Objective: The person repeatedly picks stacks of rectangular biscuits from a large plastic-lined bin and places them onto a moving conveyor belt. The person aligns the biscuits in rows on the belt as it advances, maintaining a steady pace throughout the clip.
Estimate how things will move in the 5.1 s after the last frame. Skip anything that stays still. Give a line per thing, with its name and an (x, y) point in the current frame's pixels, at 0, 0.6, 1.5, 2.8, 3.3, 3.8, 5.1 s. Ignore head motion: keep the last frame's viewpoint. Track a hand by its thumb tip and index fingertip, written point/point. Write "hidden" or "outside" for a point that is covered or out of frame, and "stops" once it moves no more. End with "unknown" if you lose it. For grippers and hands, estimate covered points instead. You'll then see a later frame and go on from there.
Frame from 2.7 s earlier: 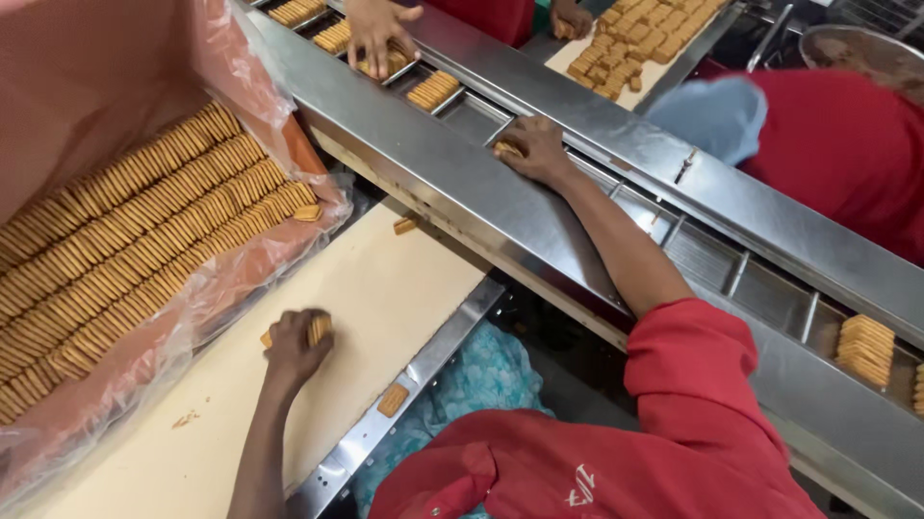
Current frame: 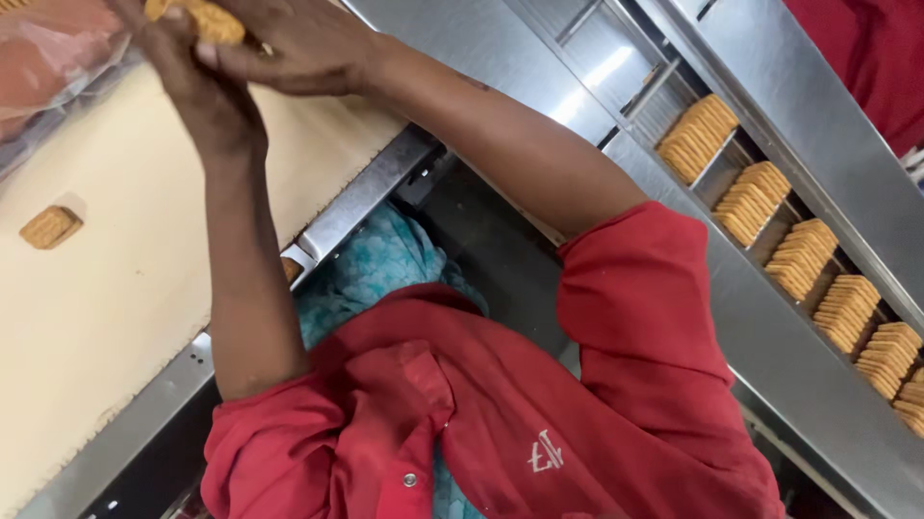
stack of biscuits: (196, 20) outside outside hidden hidden hidden hidden
stack of biscuits: hidden hidden hidden hidden outside (62, 22) hidden
left hand: (180, 29)/outside (251, 33)/outside outside (450, 121)/(415, 60) outside (107, 39)/outside outside
right hand: (215, 53)/outside outside outside (515, 8)/outside (316, 77)/(308, 47) (265, 161)/(204, 86) (295, 126)/(267, 105)

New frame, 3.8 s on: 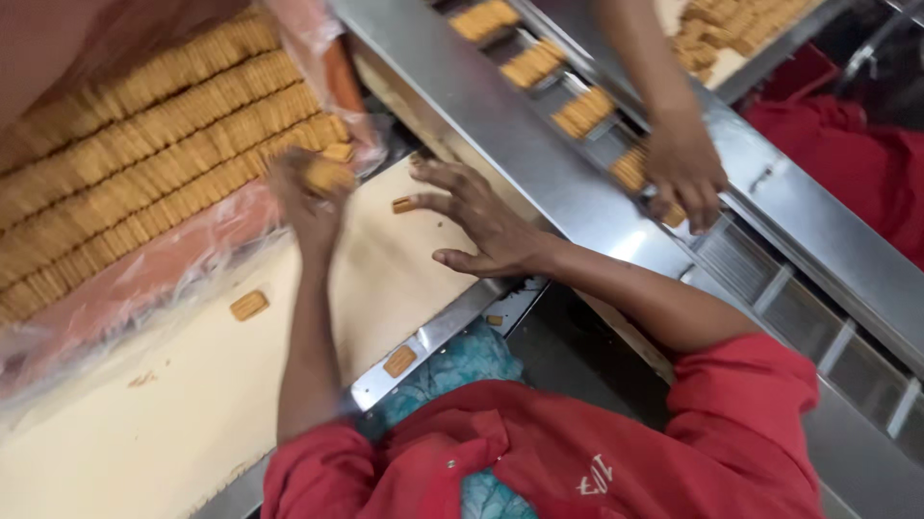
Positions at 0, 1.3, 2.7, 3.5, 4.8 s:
stack of biscuits: hidden (261, 150) (512, 41) hidden hidden
stack of biscuits: hidden hidden hidden (303, 142) (293, 356)
left hand: (344, 184)/(315, 162) (298, 148)/(274, 126) (515, 39)/outside (322, 137)/(295, 125) (305, 375)/(275, 355)
right hand: (440, 255)/(420, 207) (447, 240)/(432, 225) (477, 259)/(454, 247) (471, 249)/(456, 241) (299, 365)/(291, 345)

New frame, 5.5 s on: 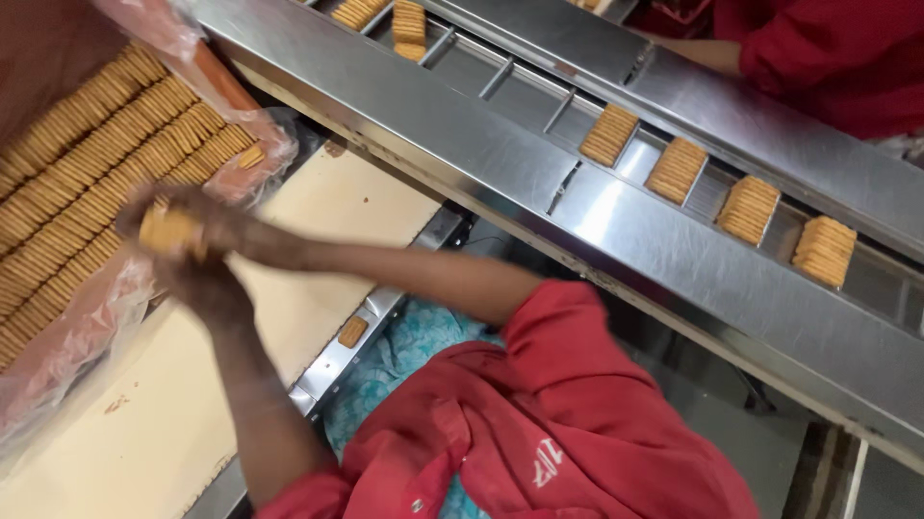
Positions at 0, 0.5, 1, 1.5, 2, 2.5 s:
stack of biscuits: (172, 231) (464, 42) (486, 62) (486, 62) (486, 62) hidden
stack of biscuits: (409, 26) (409, 26) (425, 5) (420, 20) (416, 14) hidden
left hand: (184, 253)/(183, 216) (414, 31)/(380, 1) (433, 35)/(395, 11) (397, 16)/outside outside (267, 148)/(255, 138)
right hand: (202, 245)/(167, 199) (456, 70)/(448, 23) outside (424, 1)/outside (422, 30)/(413, 1) (406, 31)/(402, 10)

